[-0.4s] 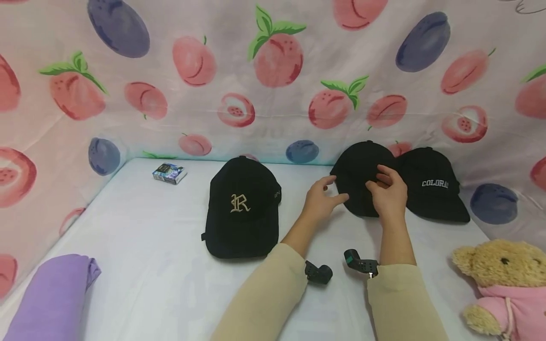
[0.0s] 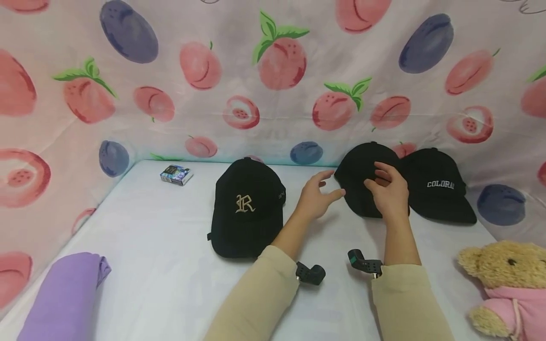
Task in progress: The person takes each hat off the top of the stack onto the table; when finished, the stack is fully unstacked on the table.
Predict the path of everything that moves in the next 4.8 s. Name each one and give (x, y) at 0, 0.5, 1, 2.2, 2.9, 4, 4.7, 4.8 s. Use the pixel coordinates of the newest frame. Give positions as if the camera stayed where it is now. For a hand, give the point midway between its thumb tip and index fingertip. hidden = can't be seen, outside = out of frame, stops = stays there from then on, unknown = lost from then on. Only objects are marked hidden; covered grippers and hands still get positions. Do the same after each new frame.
left hand: (340, 179) (330, 176) (310, 177) (246, 182) (234, 201) (226, 203) stops
right hand: (373, 170) (354, 167) (328, 167) (294, 178) (281, 195) (274, 200) stops

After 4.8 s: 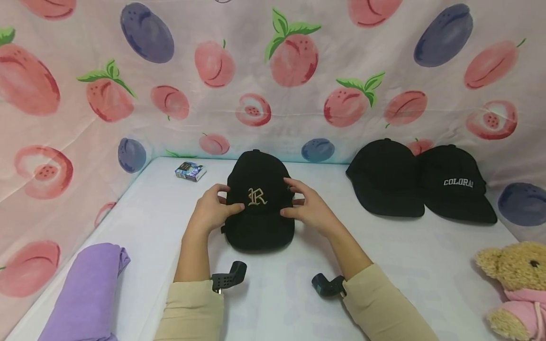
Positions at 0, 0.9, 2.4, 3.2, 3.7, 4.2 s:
black cap with gold R: (259, 198) (263, 185) (302, 166) (323, 163) (328, 169) (327, 172)
left hand: (237, 196) (241, 181) (278, 164) (300, 161) (308, 166) (307, 170)
right hand: (283, 194) (288, 183) (326, 162) (349, 160) (353, 165) (349, 170)

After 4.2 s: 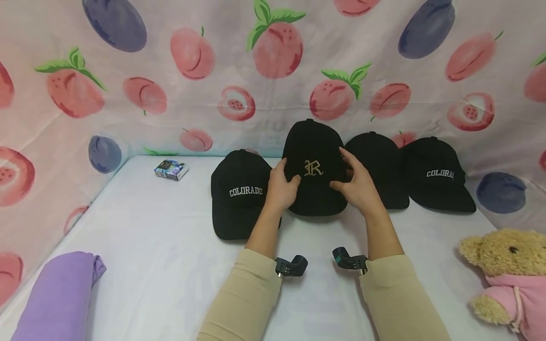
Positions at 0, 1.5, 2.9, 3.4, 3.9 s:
left hand: (294, 165) (289, 170) (302, 167) stops
right hand: (336, 165) (325, 165) (338, 163) stops

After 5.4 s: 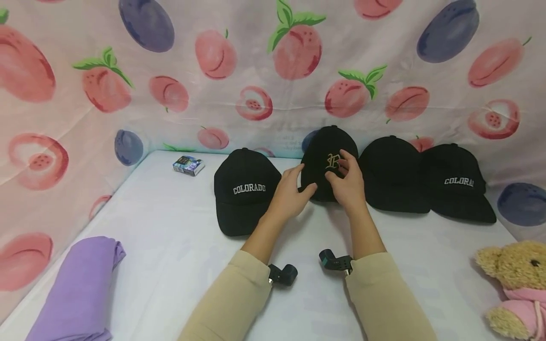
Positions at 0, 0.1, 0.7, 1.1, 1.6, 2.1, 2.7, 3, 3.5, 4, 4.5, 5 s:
left hand: (310, 173) (308, 173) (297, 170) (287, 168) (271, 161) (253, 160) (233, 163) (227, 168) (224, 180) (228, 188) (231, 187) (233, 186)
right hand: (336, 161) (333, 161) (321, 160) (311, 159) (295, 161) (286, 165) (283, 168) (280, 172) (277, 179) (276, 184) stops

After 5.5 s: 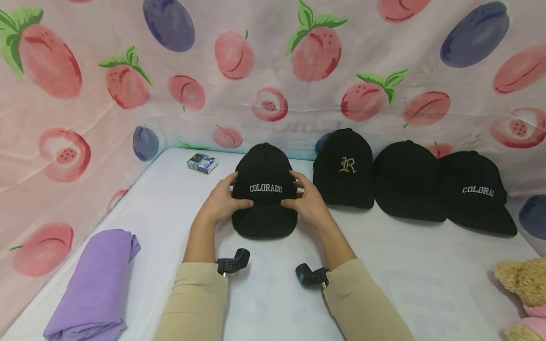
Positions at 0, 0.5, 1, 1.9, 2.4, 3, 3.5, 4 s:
black COLORADO cap: (265, 190) (267, 184) (270, 174) (280, 168) (283, 167) stops
left hand: (246, 186) (248, 180) (251, 169) (262, 164) (265, 164) stops
right hand: (287, 186) (289, 180) (292, 169) (301, 164) (302, 166) (303, 164) (306, 166) (309, 171)

